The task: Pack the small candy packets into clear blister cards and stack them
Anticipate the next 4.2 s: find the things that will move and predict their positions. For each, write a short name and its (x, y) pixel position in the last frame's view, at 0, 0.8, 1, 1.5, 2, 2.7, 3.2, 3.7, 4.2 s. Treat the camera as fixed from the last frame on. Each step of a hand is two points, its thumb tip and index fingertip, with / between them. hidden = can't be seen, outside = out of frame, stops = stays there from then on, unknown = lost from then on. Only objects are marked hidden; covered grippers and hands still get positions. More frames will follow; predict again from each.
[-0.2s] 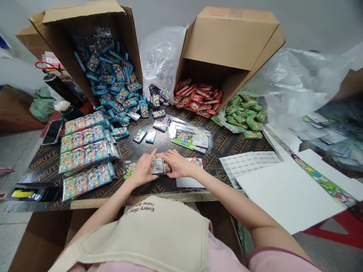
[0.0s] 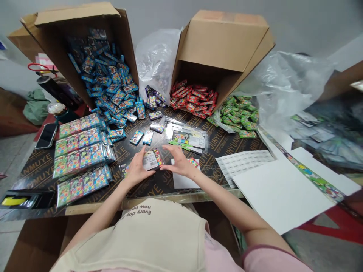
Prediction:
clear printed blister sleeve: (142, 164) (143, 169) (142, 169) (140, 169) (140, 169) (140, 169) (141, 168) (153, 165) (154, 175)
green candy packet: hidden hidden (235, 119) (167, 147) (156, 144) (155, 154) (164, 158) hidden hidden
green candy packet: hidden hidden hidden (177, 138) (158, 132) (159, 140) (160, 145) stops
left hand: (153, 170)/(145, 146) (155, 170)/(154, 155) (156, 169)/(154, 155) (164, 146)/(160, 144) (153, 143)/(149, 142) (155, 149)/(150, 149) (149, 176)/(146, 151) (152, 157)/(145, 147) (147, 156)/(148, 153)
right hand: (159, 168)/(158, 148) (227, 119)/(233, 113) (235, 116)/(238, 112) (172, 142)/(170, 137) (161, 142)/(159, 133) (157, 167)/(158, 141) (162, 170)/(162, 151) (163, 146)/(165, 137) (162, 151)/(163, 145)

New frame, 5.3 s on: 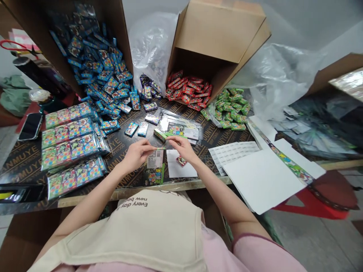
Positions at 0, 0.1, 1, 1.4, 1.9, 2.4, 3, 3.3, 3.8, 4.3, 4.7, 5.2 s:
clear printed blister sleeve: (155, 166) (154, 166) (153, 166) (153, 166) (145, 159) (149, 157) (149, 167) (148, 167) (149, 168) (147, 166) (75, 177) (74, 177)
left hand: (154, 150)/(158, 151) (153, 150)/(158, 151) (150, 149)/(151, 151) (154, 148)/(151, 150) (144, 175)/(158, 157) (156, 157)/(159, 146) (148, 151)/(148, 149) (148, 152)/(150, 151) (147, 153)/(146, 154) (147, 162)/(146, 158) (97, 179)/(96, 165) (139, 164)/(136, 152)
right hand: (169, 142)/(165, 143) (169, 145)/(170, 145) (155, 142)/(160, 143) (150, 145)/(155, 143) (173, 150)/(174, 150) (175, 145)/(176, 146) (155, 147)/(158, 138) (159, 148)/(156, 144) (144, 150)/(151, 149) (158, 135)/(159, 127) (177, 136)/(180, 128) (178, 142)/(182, 134)

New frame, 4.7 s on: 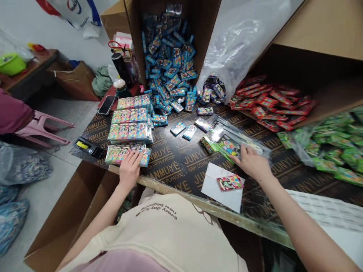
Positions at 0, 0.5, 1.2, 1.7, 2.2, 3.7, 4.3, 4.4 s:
clear printed blister sleeve: (233, 148) (230, 153) (202, 167) (202, 176) (201, 173) (201, 175) (204, 180) (205, 180)
left hand: (142, 164)/(145, 152) (183, 168)/(183, 155) (201, 155)/(208, 153) (202, 176)/(208, 163) (194, 159)/(184, 168) (194, 155)/(198, 152) (198, 161)/(196, 159) (197, 161)/(197, 161)
right hand: (231, 154)/(239, 146) (230, 161)/(239, 154) (208, 163)/(203, 156) (212, 166)/(203, 159) (200, 155)/(200, 155) (213, 156)/(209, 156) (210, 163)/(210, 163) (211, 163)/(210, 164)

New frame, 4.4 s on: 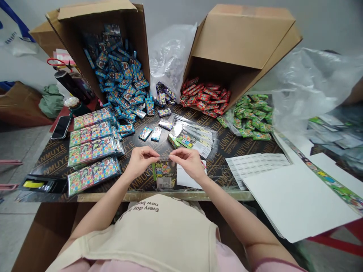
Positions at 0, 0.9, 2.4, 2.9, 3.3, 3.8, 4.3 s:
clear printed blister sleeve: (164, 172) (150, 161) (144, 166) stops
green candy packet: (174, 141) (174, 141) (174, 141) (174, 141) (175, 141) (160, 157) (175, 154)
blue candy packet: (156, 134) (156, 134) (172, 158) (169, 162) hidden hidden hidden
left hand: (159, 158)/(160, 159) (128, 159)/(124, 158) (156, 174)/(156, 150) (158, 175)/(157, 149) (158, 174)/(157, 150) (162, 152)/(163, 154) (161, 171)/(158, 152)
right hand: (169, 156)/(170, 157) (162, 154)/(164, 145) (169, 169)/(170, 150) (169, 175)/(169, 152) (173, 148)/(176, 139) (162, 167)/(160, 150) (172, 163)/(173, 146)

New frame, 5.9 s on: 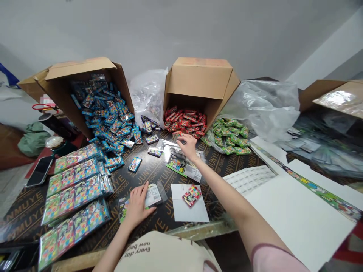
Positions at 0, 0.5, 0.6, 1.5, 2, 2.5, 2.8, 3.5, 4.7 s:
clear printed blister sleeve: (142, 199) (138, 204) (138, 204) (139, 201) (140, 200) (137, 202) (138, 202) (135, 205) (156, 207)
red candy packet: (180, 138) (159, 182) (157, 184) (164, 184) (161, 194) hidden hidden hidden hidden
green candy packet: hidden hidden hidden hidden hidden hidden (228, 147) (160, 186) hidden
left hand: (153, 206)/(149, 183) (157, 188)/(157, 187) (156, 188)/(155, 189) (155, 204)/(148, 180) (148, 209)/(143, 181) (149, 205)/(147, 184) (151, 206)/(148, 185) (158, 193)/(158, 193) (144, 186)/(151, 187)
right hand: (177, 141)/(178, 141) (161, 186)/(161, 172) (158, 194)/(159, 171) (165, 196)/(162, 176) (162, 207)/(161, 180) (208, 155)/(214, 143) (224, 150)/(224, 143) (161, 199)/(160, 175) (157, 174)/(161, 169)

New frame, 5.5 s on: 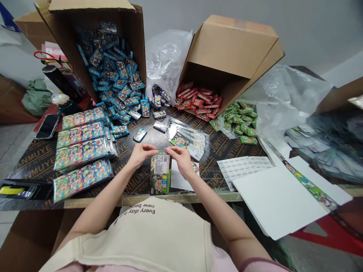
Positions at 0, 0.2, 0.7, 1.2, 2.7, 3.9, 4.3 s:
red candy packet: (195, 168) (195, 168) (187, 172) (195, 172) (195, 175) (195, 171) (203, 170)
left hand: (159, 151)/(157, 150) (159, 152)/(158, 152) (160, 158)/(165, 158) (161, 159)/(161, 159) (164, 160)/(161, 161) (163, 173)/(157, 156) (160, 163)/(156, 149)
right hand: (166, 149)/(166, 149) (165, 150)/(166, 151) (181, 162)/(186, 149) (192, 165)/(195, 158) (160, 156)/(164, 155) (187, 157)/(187, 158) (169, 157)/(172, 149)

